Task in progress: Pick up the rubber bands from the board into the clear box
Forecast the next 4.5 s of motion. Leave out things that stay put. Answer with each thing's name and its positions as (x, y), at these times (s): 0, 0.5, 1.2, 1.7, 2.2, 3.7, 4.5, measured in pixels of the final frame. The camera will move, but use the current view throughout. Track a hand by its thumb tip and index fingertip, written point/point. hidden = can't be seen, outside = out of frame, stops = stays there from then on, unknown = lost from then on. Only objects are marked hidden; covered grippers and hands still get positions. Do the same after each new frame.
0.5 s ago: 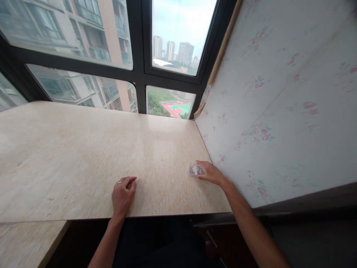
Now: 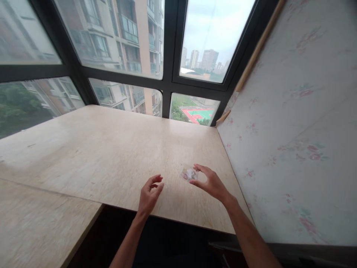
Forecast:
clear plastic box: (190, 175) (159, 173) (149, 174) (147, 175) (137, 175) (124, 146) (216, 179)
clear plastic lid: (190, 173) (159, 170) (152, 172) (150, 173) (162, 162) (220, 188) (223, 160)
bunch of colored rubber bands: (190, 174) (159, 172) (147, 173) (145, 175) (136, 174) (123, 157) (123, 157)
left hand: (162, 183)/(160, 175) (157, 177)/(153, 165) (147, 178)/(147, 164) (145, 179)/(145, 165) (125, 177)/(135, 165) (116, 139)/(123, 141) (218, 187)/(214, 172)
right hand: (192, 182)/(194, 164) (162, 180)/(162, 164) (151, 181)/(144, 174) (151, 179)/(146, 178) (162, 169)/(159, 158) (220, 186)/(216, 182) (226, 157)/(219, 156)

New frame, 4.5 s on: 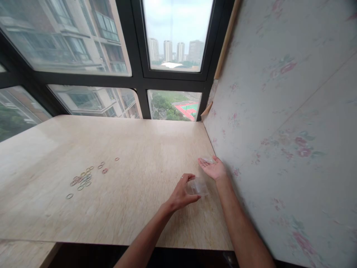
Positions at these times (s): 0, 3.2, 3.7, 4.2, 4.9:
bunch of colored rubber bands: (85, 179) (85, 179) (83, 176) (81, 180) (77, 181)
left hand: (199, 197)/(195, 178) (142, 184)/(146, 181) (81, 179)/(78, 176) (82, 171)/(84, 174) (88, 169)/(89, 167)

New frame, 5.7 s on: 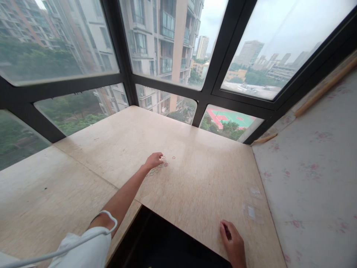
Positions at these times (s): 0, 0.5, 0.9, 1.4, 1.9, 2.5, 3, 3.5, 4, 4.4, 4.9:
left hand: (163, 163)/(163, 158) (157, 166)/(157, 167) (152, 158)/(152, 160) (157, 164)/(155, 162) (153, 171)/(152, 168) (155, 166)/(154, 166) (147, 168)/(147, 166) (167, 164)/(166, 161) (162, 159)/(162, 156) (159, 157)/(159, 158) (159, 154)/(161, 151)

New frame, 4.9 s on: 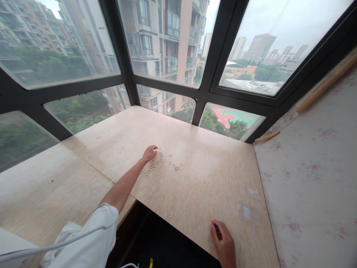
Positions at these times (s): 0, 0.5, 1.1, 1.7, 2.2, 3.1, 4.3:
left hand: (156, 152)/(158, 149) (152, 157)/(153, 154) (148, 159)/(150, 158) (173, 167)/(175, 163) (174, 167)/(177, 166) (155, 167)/(154, 163) (159, 171)/(160, 170)

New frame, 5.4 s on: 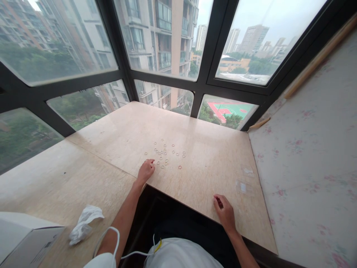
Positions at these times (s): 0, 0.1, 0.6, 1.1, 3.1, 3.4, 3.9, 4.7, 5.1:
left hand: (153, 166)/(155, 161) (154, 165)/(155, 161) (175, 175)/(176, 173) (190, 187)/(191, 187) (227, 202)/(229, 198) (226, 202)/(227, 199) (224, 198)/(229, 187) (214, 179)/(219, 184) (205, 189)/(212, 191)
right hand: (215, 199)/(214, 198) (214, 199)/(214, 198) (216, 200)/(213, 198) (229, 207)/(224, 204) (191, 184)/(196, 186) unknown

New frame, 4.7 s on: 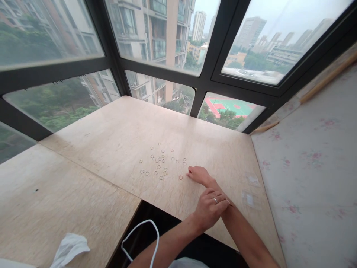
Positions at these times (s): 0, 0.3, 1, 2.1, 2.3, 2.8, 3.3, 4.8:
small dark rubber band: (185, 163) (185, 163) (192, 166) (258, 196) hidden hidden hidden hidden
small pale rubber band: (177, 162) (177, 162) (177, 162) (177, 162) (177, 162) (177, 162) (177, 161) (244, 186)
left hand: (226, 201)/(230, 206) (213, 209)/(222, 212) (205, 211)/(208, 210) (204, 203)/(205, 202) (199, 192)/(198, 190) (176, 161)/(176, 157) (177, 161)/(177, 162) (246, 187)/(245, 186)
right hand: (188, 173)/(190, 173) (189, 165)/(188, 162) (194, 170)/(194, 171) (261, 196)/(256, 196) (247, 210)/(242, 212) (235, 218)/(229, 213) stops

